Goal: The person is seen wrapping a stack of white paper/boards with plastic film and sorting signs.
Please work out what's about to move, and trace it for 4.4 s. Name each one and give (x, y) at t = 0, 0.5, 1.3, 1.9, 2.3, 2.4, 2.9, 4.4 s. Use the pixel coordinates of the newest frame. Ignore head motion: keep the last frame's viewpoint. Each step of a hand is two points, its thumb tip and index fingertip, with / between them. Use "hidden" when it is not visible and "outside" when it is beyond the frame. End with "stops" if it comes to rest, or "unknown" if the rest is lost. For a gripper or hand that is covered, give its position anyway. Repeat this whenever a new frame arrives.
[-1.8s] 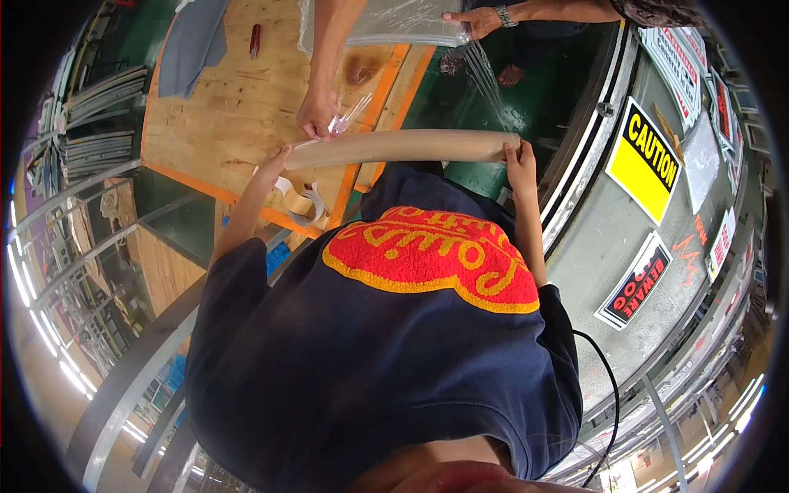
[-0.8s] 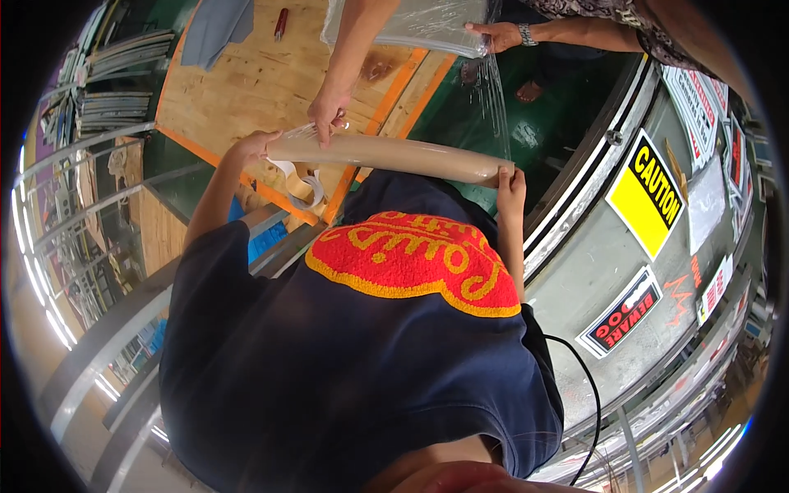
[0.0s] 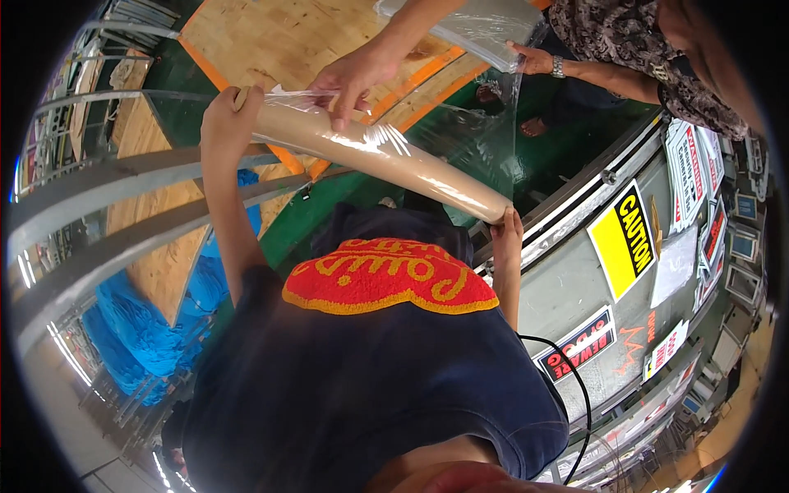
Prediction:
roll of clear plastic film: (380, 154) (369, 251) (198, 308) (253, 351) (240, 377) (234, 385) (215, 408) (168, 454)
left hand: (264, 86)/(250, 104) (230, 264)/(235, 246) (201, 321)/(194, 327) (231, 354)/(236, 360) (224, 384)/(229, 388) (221, 392)/(225, 395) (203, 413)/(211, 416) (175, 465)/(173, 462)
right hand: (513, 208)/(503, 203) (550, 292)/(551, 272) (247, 311)/(238, 298) (262, 322)/(258, 317) (236, 352)/(233, 350) (230, 361)/(227, 360) (207, 388)/(205, 388) (180, 407)/(180, 407)

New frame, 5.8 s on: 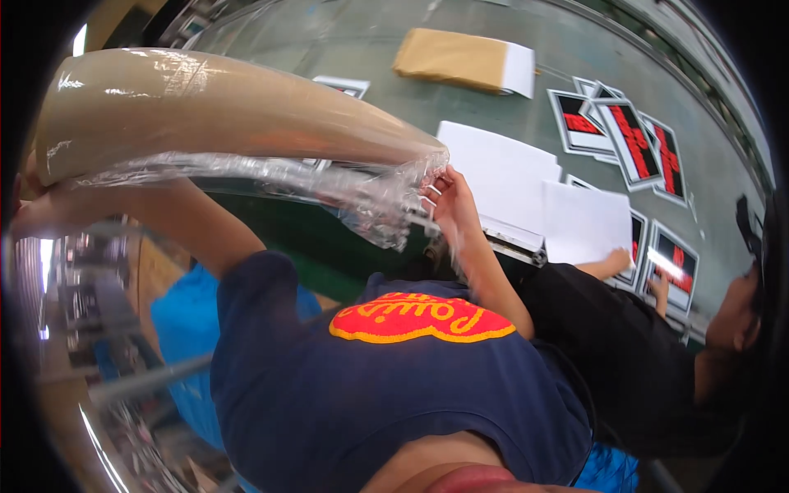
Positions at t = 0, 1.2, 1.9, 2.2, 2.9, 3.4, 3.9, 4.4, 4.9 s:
roll of clear plastic film: (247, 117) (118, 221) (131, 223) (126, 214) (117, 182) stops
right hand: (454, 169)/(433, 177) (234, 202)/(243, 198) (160, 203)/(159, 205) (152, 195)/(153, 196) (158, 138)/(159, 136) (173, 127)/(173, 124) (189, 114)/(192, 112) (147, 175)/(145, 175) (140, 167)/(139, 167)

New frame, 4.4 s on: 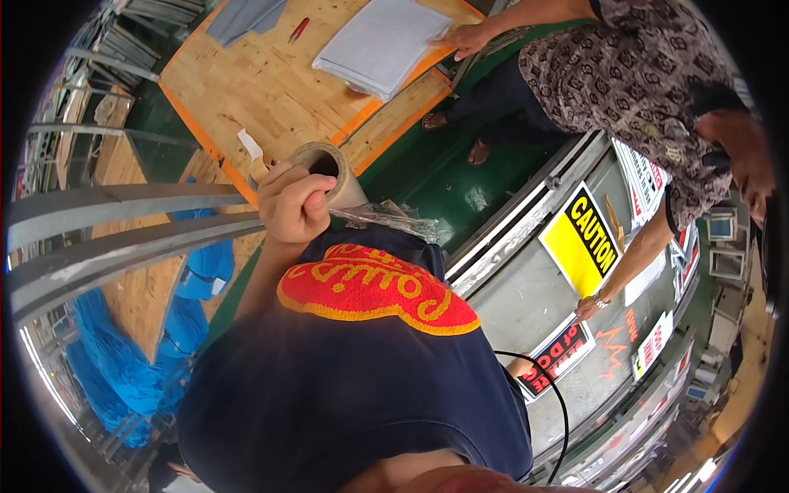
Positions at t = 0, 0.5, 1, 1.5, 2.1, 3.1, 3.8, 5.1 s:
roll of clear plastic film: (338, 185) (333, 168) (374, 191) (382, 185) (377, 191) (333, 184) (284, 117) (263, 59)
left hand: (326, 188)/(327, 177) (332, 170)/(334, 165) (307, 154)/(317, 151) (321, 136)/(333, 136) (324, 141)/(331, 137) (268, 188)/(274, 179) (245, 129)/(258, 127) (167, 43)/(183, 41)
right hand: (490, 163)/(501, 152) (522, 172)/(535, 161) (427, 264)/(421, 221) (556, 315)/(561, 314) (528, 349)/(526, 353) (564, 169)/(560, 172) (401, 95)/(398, 85) (449, 72)/(453, 58)

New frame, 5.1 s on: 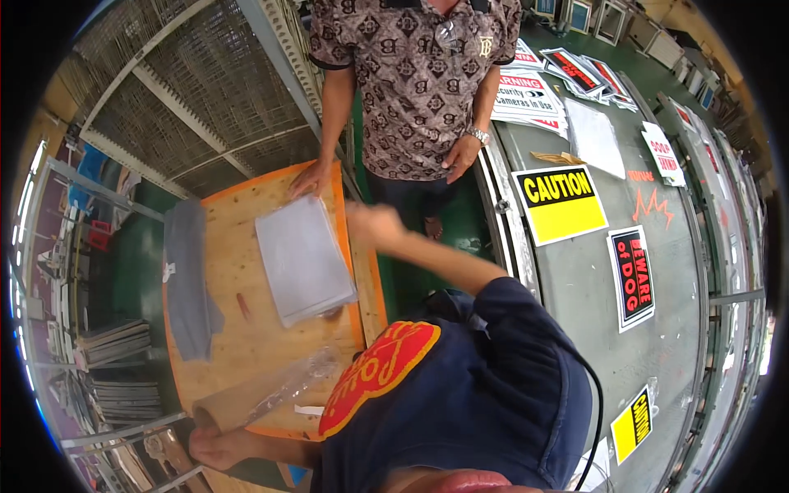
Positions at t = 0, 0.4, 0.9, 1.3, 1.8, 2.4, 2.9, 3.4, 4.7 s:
roll of clear plastic film: (261, 392) (262, 387) (260, 385) (256, 391) (253, 383) (252, 392) (269, 375) (270, 358) (271, 372)
left hand: (191, 448)/(195, 432) (190, 436)/(192, 419) (190, 437)/(196, 424) (183, 446)/(180, 433) (181, 431)/(180, 412) (183, 440)/(180, 420) (185, 433)/(182, 413) (187, 401)/(190, 383) (200, 399)/(202, 381)
right hand: (360, 237)/(350, 223) (564, 90)/(579, 85) (453, 189)/(450, 200) (351, 291)/(359, 290) (301, 374)/(268, 346) (296, 384)/(291, 380) (297, 329)/(296, 326) (320, 304)/(317, 302) (258, 385)/(253, 370)

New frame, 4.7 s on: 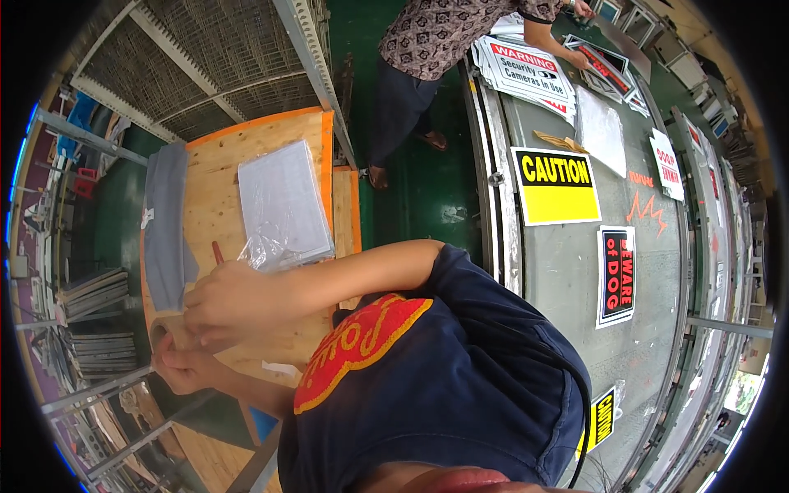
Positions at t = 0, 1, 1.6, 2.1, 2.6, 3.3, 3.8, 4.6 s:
roll of clear plastic film: (228, 330) (183, 325) (190, 334) (195, 342) (221, 324) (414, 217) (449, 250) (455, 283)
left hand: (161, 355)/(165, 337) (164, 344)/(169, 326) (175, 362)/(179, 342) (178, 372)/(181, 348) (191, 349)/(193, 326) (317, 203)/(323, 175) (407, 171)/(416, 164) (511, 230)/(501, 209)
right hand: (214, 344)/(210, 328) (216, 335)/(212, 328) (235, 343)/(224, 337) (226, 335)/(223, 327) (254, 324)/(253, 291) (476, 233)/(482, 212) (562, 414)/(568, 407) outside

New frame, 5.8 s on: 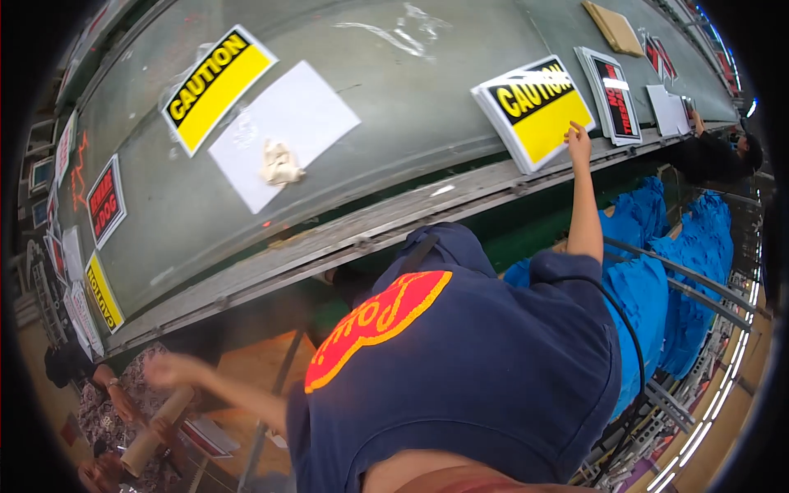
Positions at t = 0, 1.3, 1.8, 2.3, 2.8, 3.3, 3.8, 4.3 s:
stack of yellow CAUTION signs: (534, 112) (525, 117) (530, 117) (536, 113) (539, 108) (529, 111) (526, 100) (518, 54)
left hand: (157, 363)/(155, 362) (508, 141)/(488, 151) (515, 134)/(501, 149) (525, 127)/(510, 139) (517, 120)/(505, 132) (503, 127)/(494, 134) (498, 117)/(488, 129) (496, 78)/(475, 83)
right hand: (571, 128)/(571, 122) (582, 118)/(578, 125) (589, 123)/(572, 136) (595, 120)/(571, 131) (604, 103)/(578, 111) (576, 96)/(567, 108) (577, 98)/(570, 109) (594, 67)/(572, 62)

